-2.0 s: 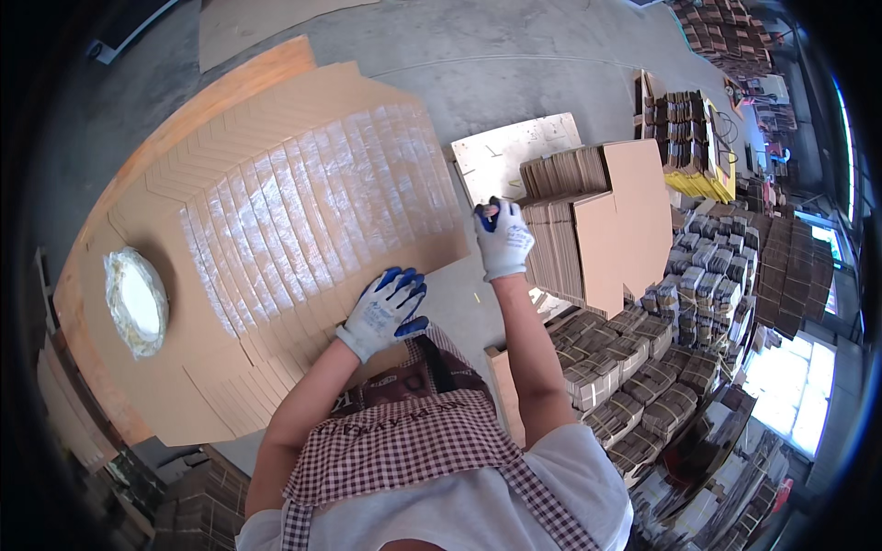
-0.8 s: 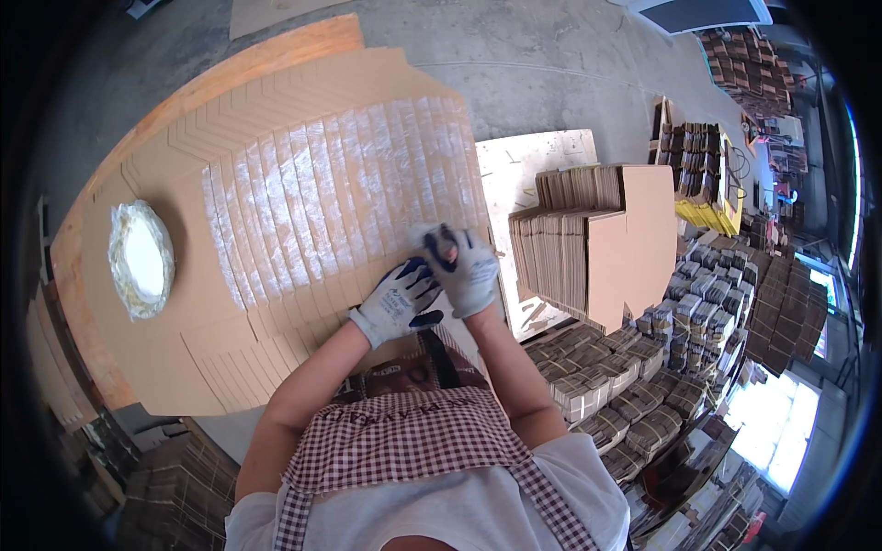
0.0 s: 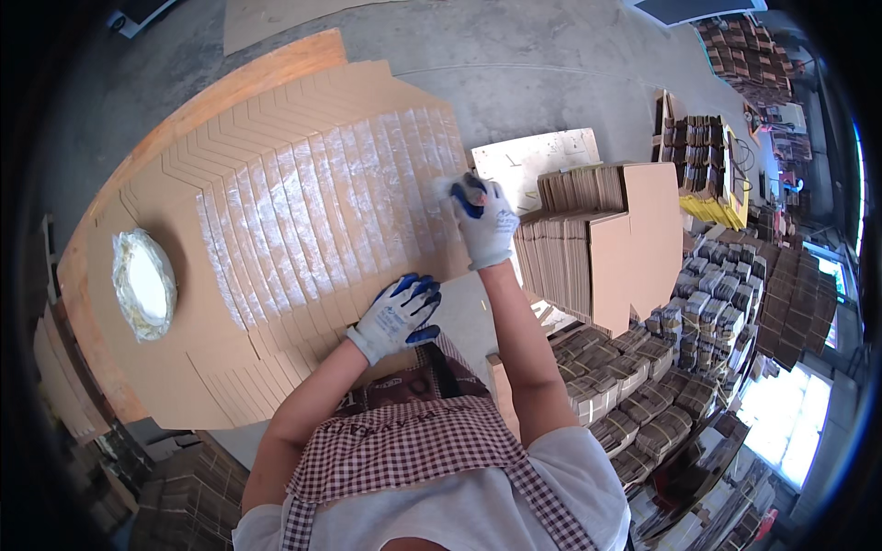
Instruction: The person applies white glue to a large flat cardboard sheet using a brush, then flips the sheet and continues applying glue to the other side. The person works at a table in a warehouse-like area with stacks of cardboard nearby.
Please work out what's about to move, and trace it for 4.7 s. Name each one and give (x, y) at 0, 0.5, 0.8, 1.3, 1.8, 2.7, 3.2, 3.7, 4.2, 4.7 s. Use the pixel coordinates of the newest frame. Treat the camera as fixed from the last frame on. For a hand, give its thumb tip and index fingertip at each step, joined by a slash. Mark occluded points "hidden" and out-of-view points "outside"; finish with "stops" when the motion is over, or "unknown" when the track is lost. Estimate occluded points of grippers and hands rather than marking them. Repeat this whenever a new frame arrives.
glue brush with red-tipped handle: (464, 193) (473, 168) (455, 165) (453, 206) (449, 177) (479, 98) (402, 112) (352, 150) (293, 195) (289, 178)
left hand: (438, 332)/(437, 298) (437, 332)/(437, 298) (437, 332)/(436, 297) (438, 332)/(436, 298) (438, 331)/(437, 297) (437, 331)/(435, 298) (441, 329)/(441, 299) (412, 369)/(410, 324) (225, 308)/(209, 277) (231, 305)/(214, 276)
right hand: (453, 199)/(470, 178) (458, 177)/(466, 159) (446, 182)/(451, 153) (452, 208)/(450, 186) (457, 190)/(449, 168) (467, 100)/(490, 101) (385, 118)/(409, 113) (343, 143)/(347, 144) (276, 207)/(288, 204) (277, 187)/(293, 172)

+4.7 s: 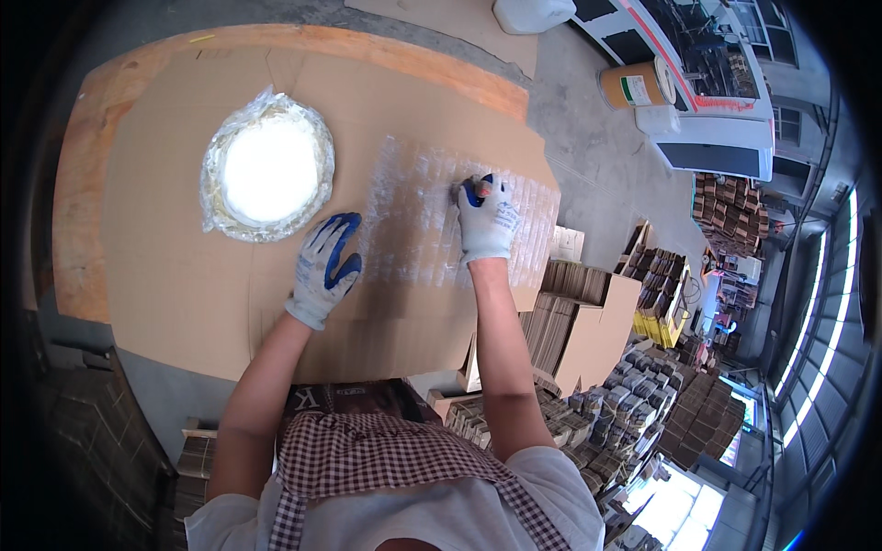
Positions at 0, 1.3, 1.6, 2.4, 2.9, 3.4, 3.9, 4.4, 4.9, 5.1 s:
glue brush with red-tipped handle: (477, 189) (493, 200) (481, 236) (450, 265) (441, 277) (434, 293) (405, 315) (377, 307) (386, 295) (386, 298)
right hand: (463, 187)/(481, 186) (471, 202)/(488, 198) (459, 236)/(473, 232) (437, 271)/(454, 260) (430, 278)/(444, 268) (423, 306)/(432, 290) (411, 333)/(402, 313) (385, 331)/(374, 310) (378, 301)/(381, 285) (368, 309)/(389, 286)

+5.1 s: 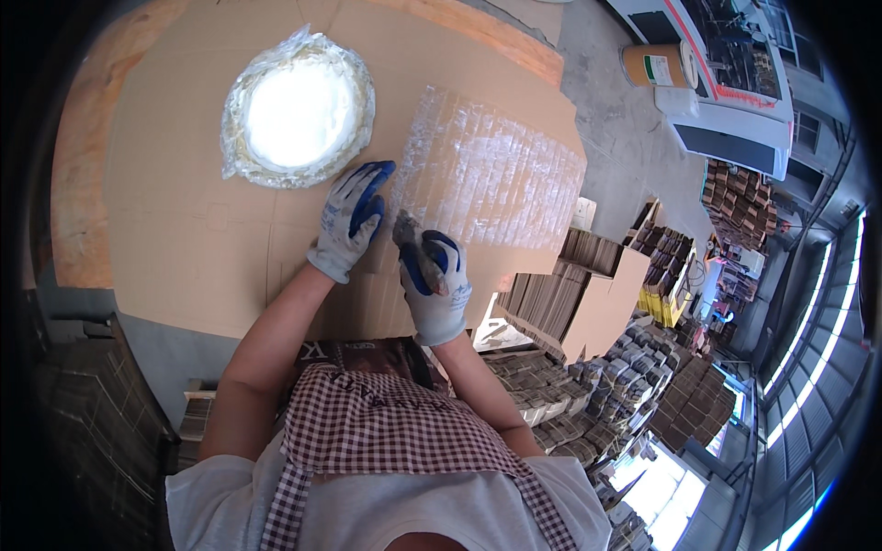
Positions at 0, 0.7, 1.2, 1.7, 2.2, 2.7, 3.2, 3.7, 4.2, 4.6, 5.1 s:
glue brush with red-tipped handle: (419, 249) (411, 216) (441, 184) (464, 157) (493, 126) (470, 114) (492, 119) (482, 137) (485, 162) (462, 192) (478, 223)
right hand: (398, 260)/(423, 237) (405, 226)/(424, 207) (425, 187)/(448, 168) (443, 161)/(466, 146) (481, 128)/(492, 115) (454, 115)/(471, 100) (484, 124)/(499, 112) (470, 139)/(483, 125) (466, 171)/(479, 153) (452, 195)/(464, 172) (457, 231)/(468, 207)

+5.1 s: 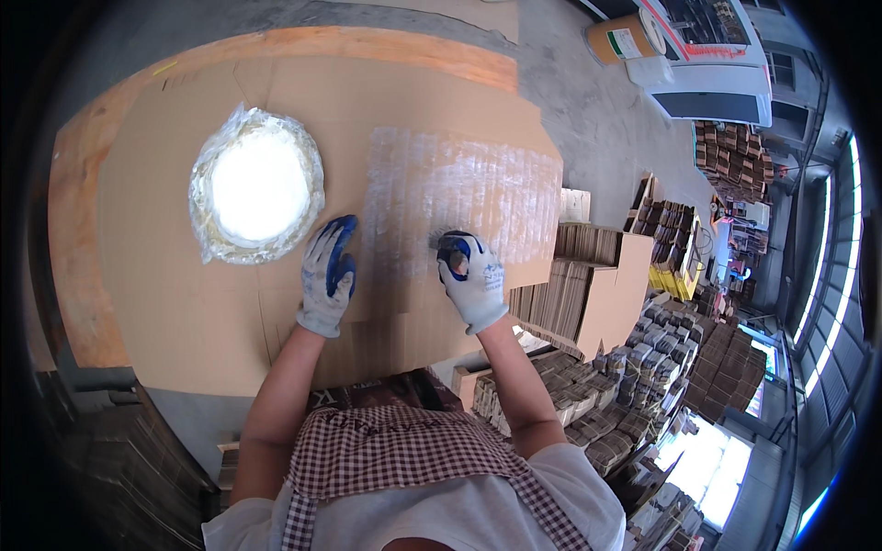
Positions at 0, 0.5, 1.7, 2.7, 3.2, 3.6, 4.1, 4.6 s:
glue brush with red-tipped handle: (452, 255) (442, 236) (478, 139) (516, 237) (490, 252) (472, 275) (483, 272) (496, 245)
left hand: (353, 260)/(351, 225) (347, 262)/(345, 227) (347, 261)/(346, 229) (368, 273)/(364, 236) (476, 338)/(474, 313) stops
right hand: (433, 267)/(439, 241) (437, 247)/(448, 219) (465, 142)/(480, 132) (505, 239)/(513, 223) (478, 258)/(483, 239) (469, 275)/(476, 256) (471, 277)/(484, 261) (490, 249)/(500, 228)

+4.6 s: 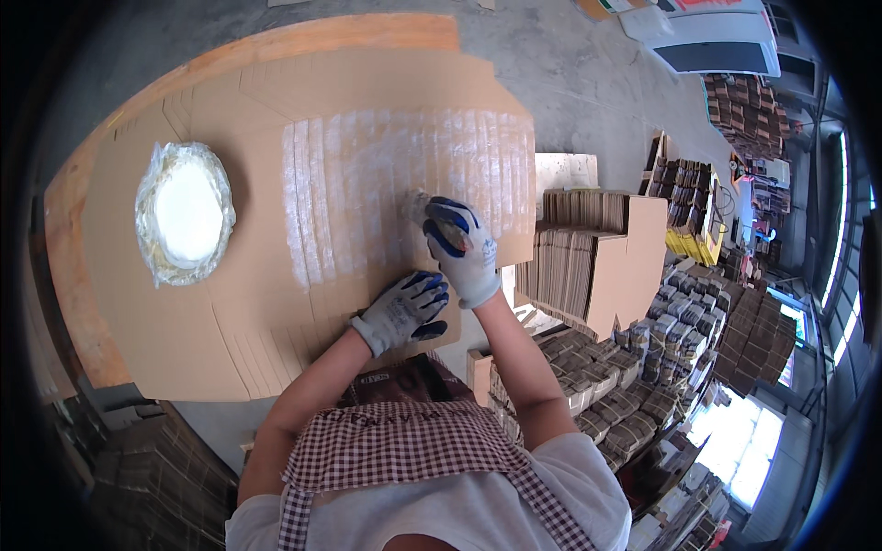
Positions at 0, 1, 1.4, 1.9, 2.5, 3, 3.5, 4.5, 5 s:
glue brush with red-tipped handle: (441, 225) (480, 181) (453, 214) (483, 163) (481, 130) (447, 127) (479, 134) (453, 103) (491, 104)
right hand: (436, 230)/(443, 205) (456, 183)/(477, 171) (441, 212)/(461, 192) (466, 167)/(478, 154) (457, 135)/(475, 126) (436, 128)/(454, 115) (463, 139)/(475, 126) (446, 103)/(472, 96) (474, 103)/(497, 105)

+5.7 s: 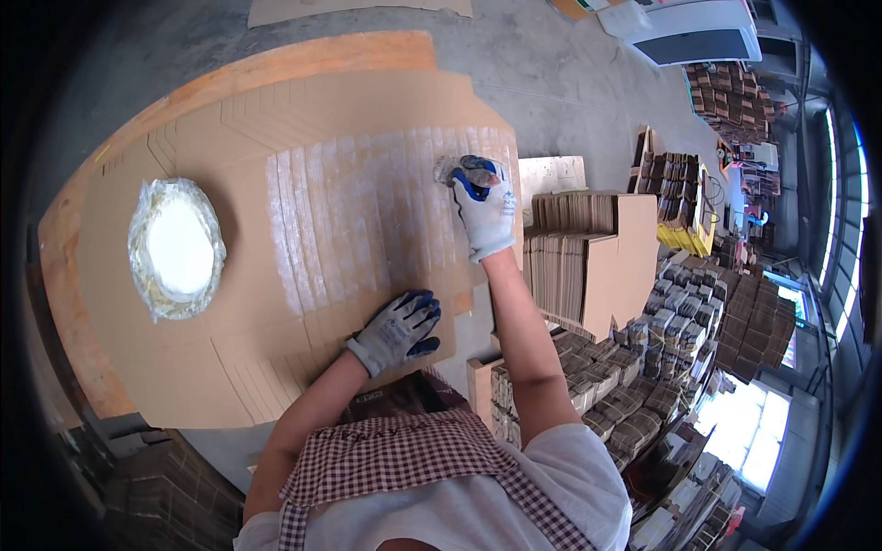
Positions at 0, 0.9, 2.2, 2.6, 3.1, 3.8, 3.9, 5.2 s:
glue brush with red-tipped handle: (467, 174) (472, 271) (489, 127) (500, 129) (399, 150) (234, 229) (233, 237) (169, 417)
plastic-lined bowl of white glue: (176, 249) (176, 249) (176, 249) (176, 249) (176, 249) (171, 259) (169, 266) (192, 443)
left hand: (435, 344)/(435, 313) (431, 342)/(434, 312) (434, 345)/(435, 312) (436, 345)/(435, 314) (446, 369)/(451, 331) (113, 263)/(151, 235) (113, 270)/(150, 241) (213, 480)/(210, 455)
right hand: (458, 177)/(471, 165) (462, 272)/(479, 258) (483, 124)/(494, 125) (498, 122)/(518, 123) (432, 130)/(414, 134) (230, 198)/(213, 205) (226, 202)/(209, 208) (151, 414)/(167, 419)

